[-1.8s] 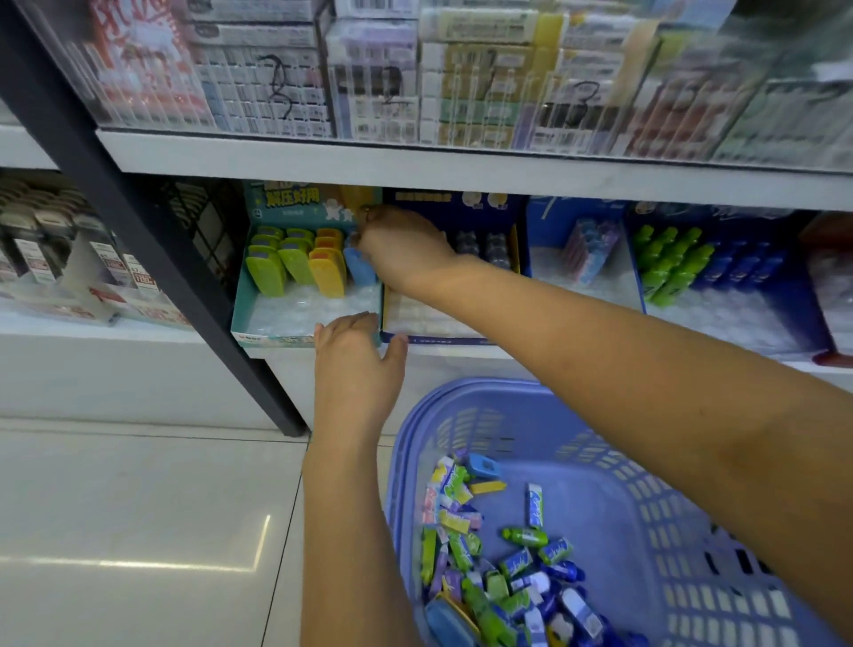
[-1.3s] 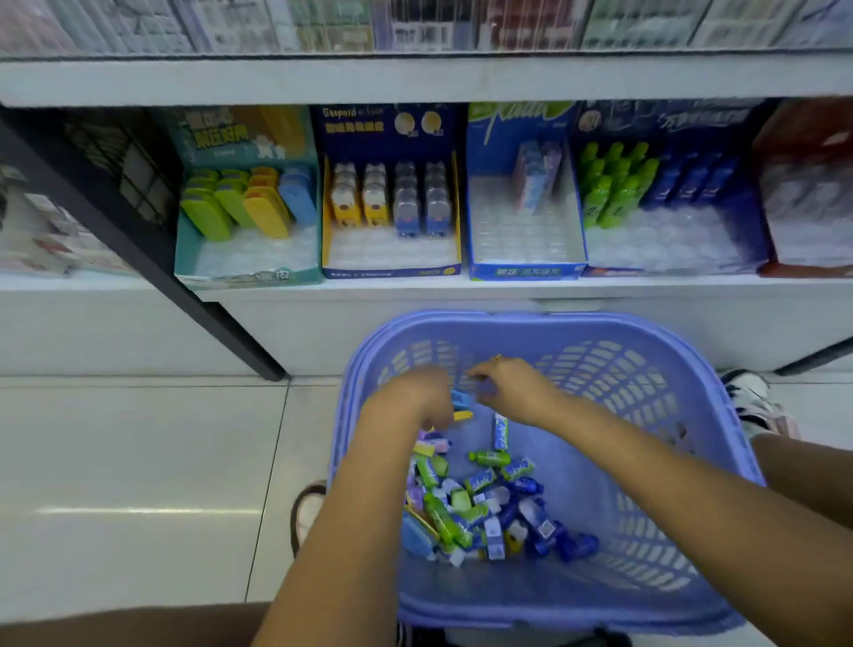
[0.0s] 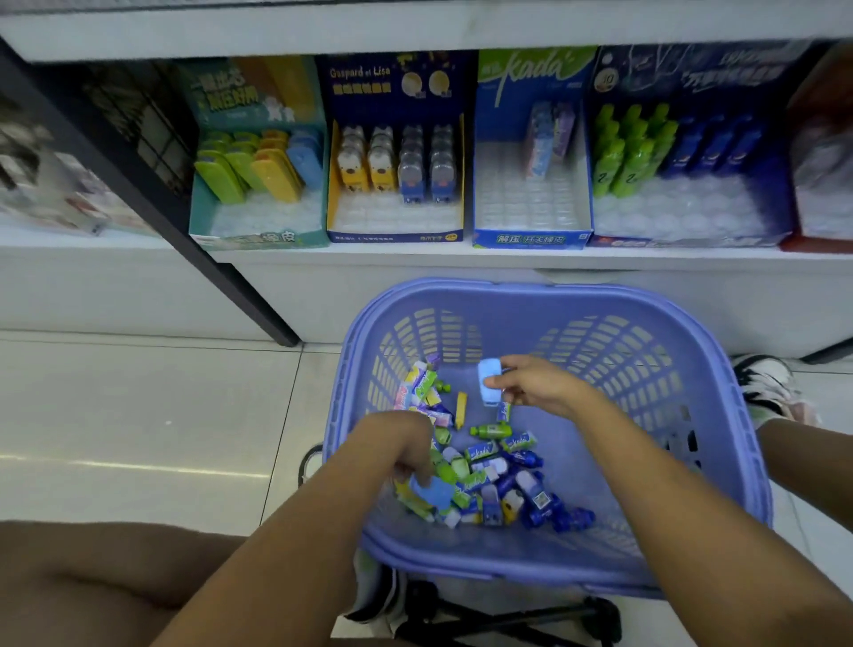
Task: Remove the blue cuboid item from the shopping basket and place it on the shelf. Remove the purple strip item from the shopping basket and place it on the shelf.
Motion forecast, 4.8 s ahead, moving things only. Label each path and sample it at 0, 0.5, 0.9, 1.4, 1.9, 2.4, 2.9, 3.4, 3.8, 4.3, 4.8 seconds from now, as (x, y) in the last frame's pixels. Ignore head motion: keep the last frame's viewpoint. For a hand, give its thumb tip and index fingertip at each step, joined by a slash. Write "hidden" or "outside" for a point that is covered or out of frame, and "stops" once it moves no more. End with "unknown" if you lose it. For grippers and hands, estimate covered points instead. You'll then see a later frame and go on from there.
blue cuboid eraser: (490, 382) (434, 230) (318, 142) (299, 166) (299, 173) stops
blue cuboid eraser: (433, 491) (377, 235) (228, 197) (248, 198) (265, 194) (275, 168) (301, 183) stops
purple and yellow strip eraser: hidden hidden hidden hidden hidden hidden hidden (417, 415) (417, 415) (462, 386) (514, 353)
left hand: (429, 483)/(411, 475) (362, 243)/(362, 251) (228, 209)/(234, 211) (239, 206)/(246, 215) (249, 204)/(254, 205) (272, 201)/(268, 181) (306, 223)/(299, 216) (281, 206)/(294, 207) (416, 324)/(417, 340) (426, 393)/(420, 372) (432, 396)/(426, 384)
right hand: (486, 384)/(482, 378) (429, 239)/(430, 204) (304, 158)/(308, 135) (304, 172)/(299, 150) (314, 171)/(296, 140) (276, 155)/(273, 130) (305, 179)/(300, 164) (301, 167)/(299, 156) (447, 371)/(450, 360) (449, 409)/(449, 407) (522, 373)/(516, 352)

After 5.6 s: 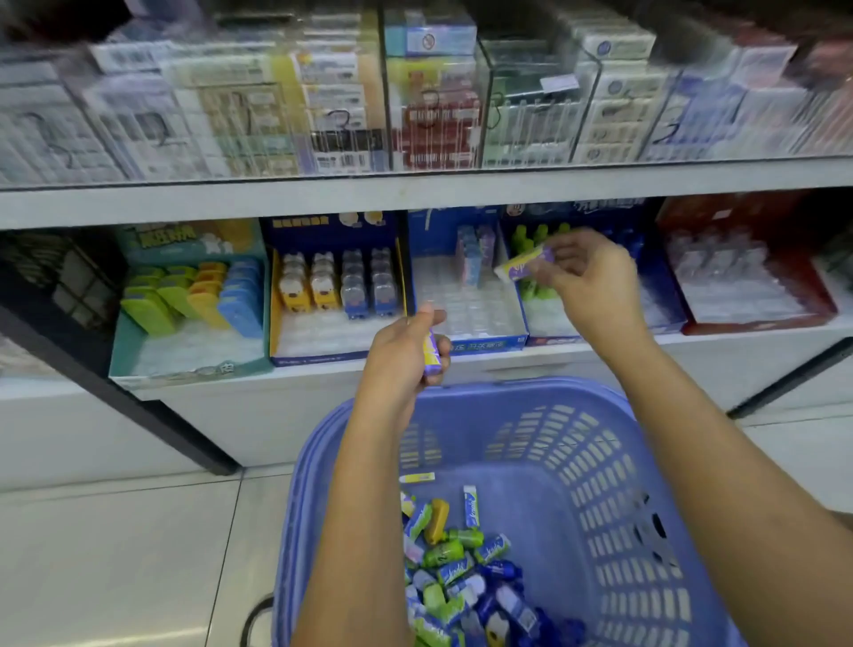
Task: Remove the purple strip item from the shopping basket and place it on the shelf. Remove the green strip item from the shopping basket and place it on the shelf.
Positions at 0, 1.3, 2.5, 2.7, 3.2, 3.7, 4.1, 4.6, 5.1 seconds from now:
purple and yellow strip eraser: (522, 263) (489, 252) stops
purple and yellow strip eraser: (432, 351) (463, 296) (491, 268) stops
green strip eraser: (492, 548) (492, 548) (492, 548) (492, 548) (492, 548) (486, 552) (473, 375) (428, 235) (425, 247)
green strip eraser: (454, 570) (454, 570) (454, 570) (454, 570) (454, 570) (454, 570) (447, 411) (418, 334) (402, 307)
left hand: (429, 306)/(449, 319) (454, 300)/(463, 295) (499, 339)/(499, 317) (469, 343)/(473, 365) (433, 517)/(421, 496) (432, 528)/(415, 540) (445, 425)/(446, 428) (411, 324)/(440, 330) (406, 317)/(401, 298)
right hand: (532, 265)/(540, 248) (488, 261)/(485, 279) (495, 252)/(494, 252) (495, 287)/(494, 266) (499, 518)/(479, 507) (492, 562)/(481, 534) (483, 370)/(480, 357) (432, 224)/(435, 218) (430, 232)/(435, 237)

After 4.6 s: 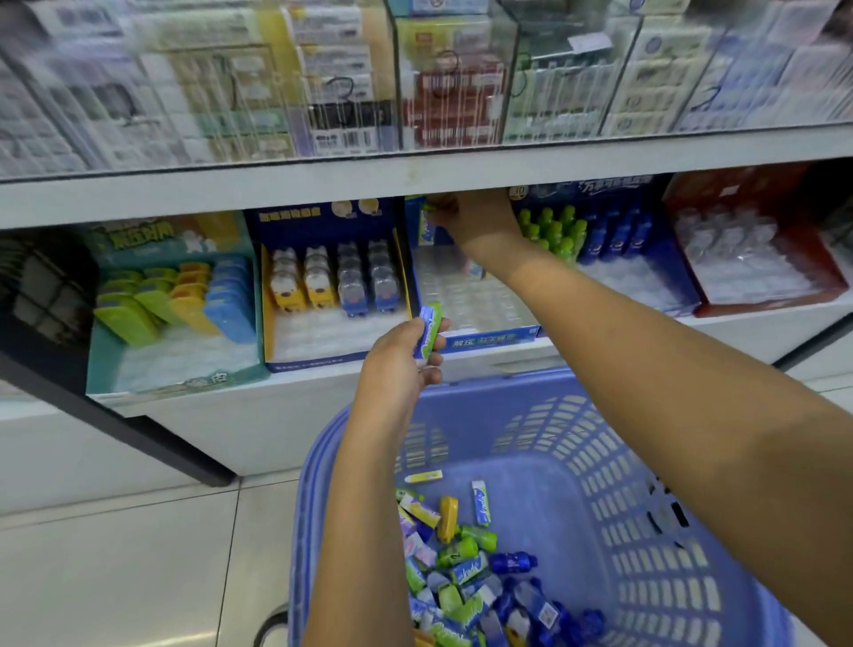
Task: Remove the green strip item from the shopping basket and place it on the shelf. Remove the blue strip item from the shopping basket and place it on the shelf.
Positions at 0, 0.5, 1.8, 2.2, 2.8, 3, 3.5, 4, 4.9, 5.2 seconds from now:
green strip eraser: (428, 332) (408, 303) (445, 233) stops
blue strip eraser: (480, 502) (480, 502) (480, 502) (480, 502) (487, 508) (501, 498) (520, 463) (541, 459) (447, 234) (446, 236)
blue strip eraser: (469, 568) (469, 568) (469, 568) (469, 568) (469, 568) (469, 568) hidden hidden (443, 328) (436, 313)
left hand: (417, 321)/(450, 327) (411, 314)/(406, 293) (483, 340)/(467, 302) (453, 398)/(449, 427) (437, 534)/(443, 544) (456, 575)/(436, 550) (445, 557)/(446, 538) (476, 559)/(469, 573) (445, 320)/(440, 332) (444, 315)/(440, 309)
right hand: (431, 212)/(433, 206) (428, 221)/(434, 226) (454, 211)/(459, 227) (480, 389)/(489, 386) (487, 497)/(486, 499) (507, 490)/(511, 493) (507, 468)/(517, 467) (531, 461)/(538, 452) (449, 219)/(451, 215) (448, 229)/(449, 223)

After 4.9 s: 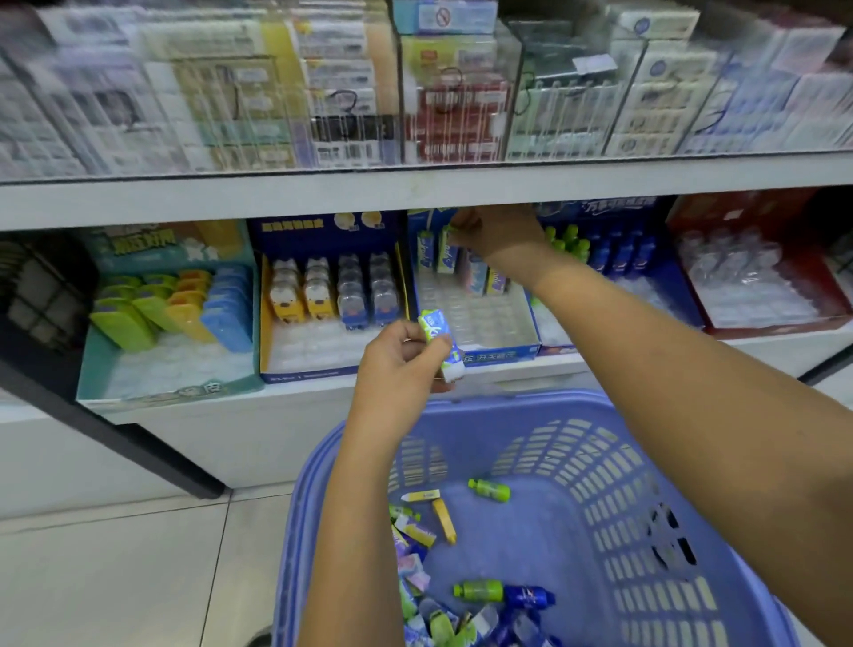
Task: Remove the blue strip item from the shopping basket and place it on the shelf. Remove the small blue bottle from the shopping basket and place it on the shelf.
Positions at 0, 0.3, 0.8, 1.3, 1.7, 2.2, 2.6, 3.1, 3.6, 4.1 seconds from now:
blue strip eraser: (441, 344) (435, 328) (441, 306) (428, 251) (426, 255) stops
small blue bottle: (528, 596) (528, 596) (528, 596) (528, 596) (528, 596) (528, 596) (531, 595) (532, 552) (566, 457) (610, 361)
small blue bottle: hidden hidden hidden hidden hidden hidden hidden hidden (509, 496) (536, 390)
left hand: (444, 336)/(438, 347) (443, 331)/(439, 325) (444, 318)/(453, 302) (487, 357)/(472, 315) (484, 356)/(469, 315) (482, 440)/(473, 457) (506, 618)/(501, 607) (503, 625)/(493, 619) (539, 468)/(549, 488) (595, 380)/(586, 404)
right hand: (451, 235)/(454, 231) (450, 244)/(452, 239) (438, 289)/(436, 289) (435, 243)/(440, 239) (430, 241)/(435, 247) (496, 441)/(506, 435) (551, 596)/(541, 571) (535, 554)/(544, 560) (568, 462)/(553, 439) (613, 356)/(603, 339)

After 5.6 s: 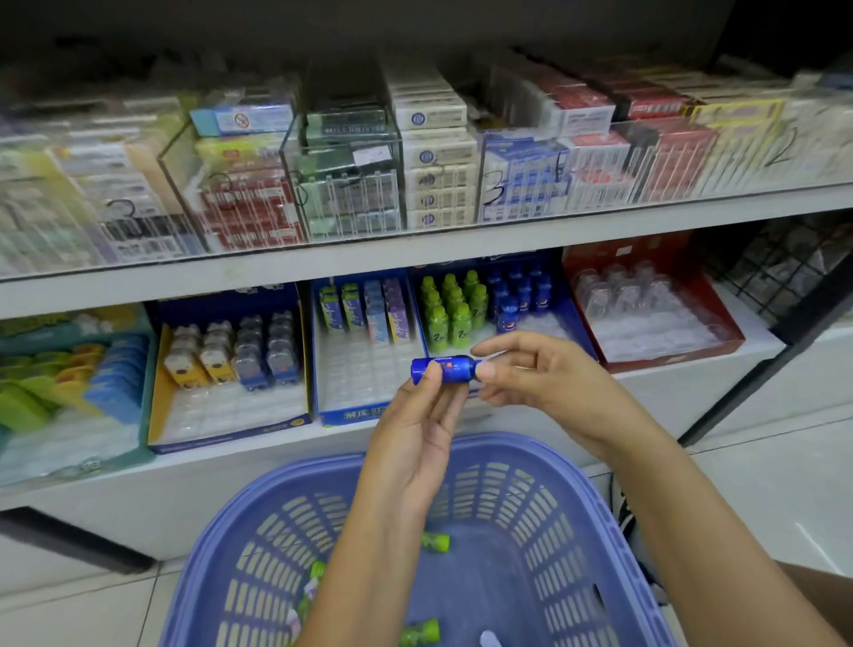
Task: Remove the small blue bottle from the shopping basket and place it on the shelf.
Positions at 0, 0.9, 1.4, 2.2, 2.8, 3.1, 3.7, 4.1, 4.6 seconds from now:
small blue bottle: (445, 370) (547, 308) (529, 314) stops
small blue bottle: outside outside outside outside outside outside (505, 443) (505, 373) (562, 294)
small blue bottle: outside outside outside outside outside outside (460, 474) (453, 397) (494, 351)
left hand: (440, 368)/(449, 362) (515, 411)/(497, 353) (511, 427)/(497, 361) outside outside outside (487, 454)/(504, 459) (500, 399)/(484, 382) (509, 344)/(499, 361)
right hand: (477, 372)/(471, 359) (545, 297)/(552, 285) (522, 313)/(520, 291) outside outside (497, 644)/outside (517, 443)/(496, 418) (519, 358)/(518, 355) (563, 287)/(568, 276)

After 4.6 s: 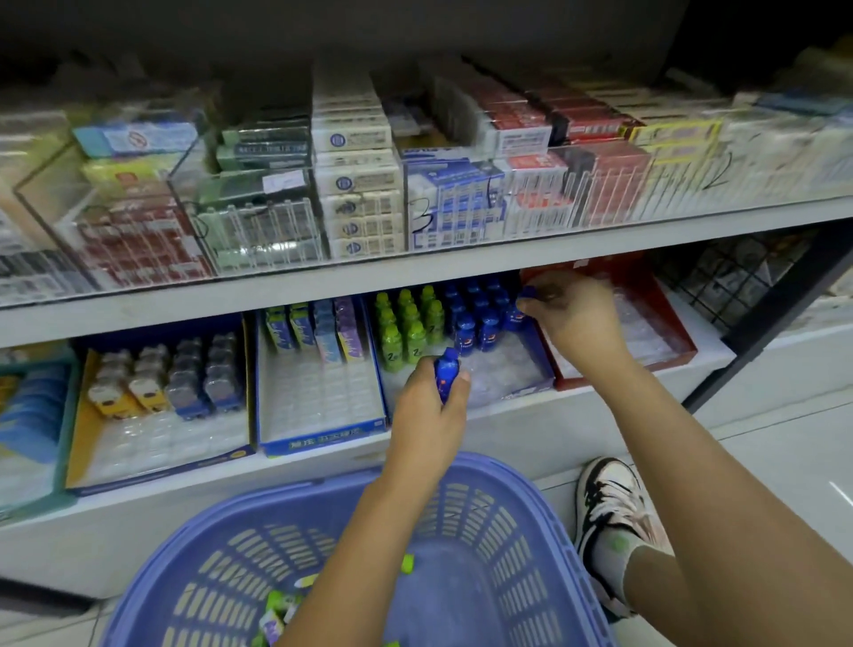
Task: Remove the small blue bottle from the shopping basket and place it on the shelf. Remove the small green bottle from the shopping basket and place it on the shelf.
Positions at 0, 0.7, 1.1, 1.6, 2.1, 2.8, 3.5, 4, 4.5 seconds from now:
small blue bottle: (446, 374) (441, 373) (453, 373) (479, 354) (520, 341) stops
small green bottle: (407, 564) (407, 564) (407, 564) (407, 564) (407, 564) (407, 564) (393, 569) (397, 495) (407, 451)
small green bottle: outside outside outside outside outside outside outside (393, 565) (415, 501)
left hand: (463, 365)/(453, 382) (461, 386)/(463, 369) (467, 388)/(464, 364) (474, 391)/(470, 364) (479, 413)/(482, 376) (365, 570)/(375, 566) outside (392, 537)/(407, 547) (417, 480)/(436, 475)
right hand: (520, 302)/(525, 291) (506, 306)/(521, 288) (454, 366)/(457, 348) (486, 333)/(491, 327) (516, 333)/(518, 320) (437, 535)/(434, 522) (405, 563)/(408, 565) (404, 511)/(395, 478) (411, 417)/(400, 414)

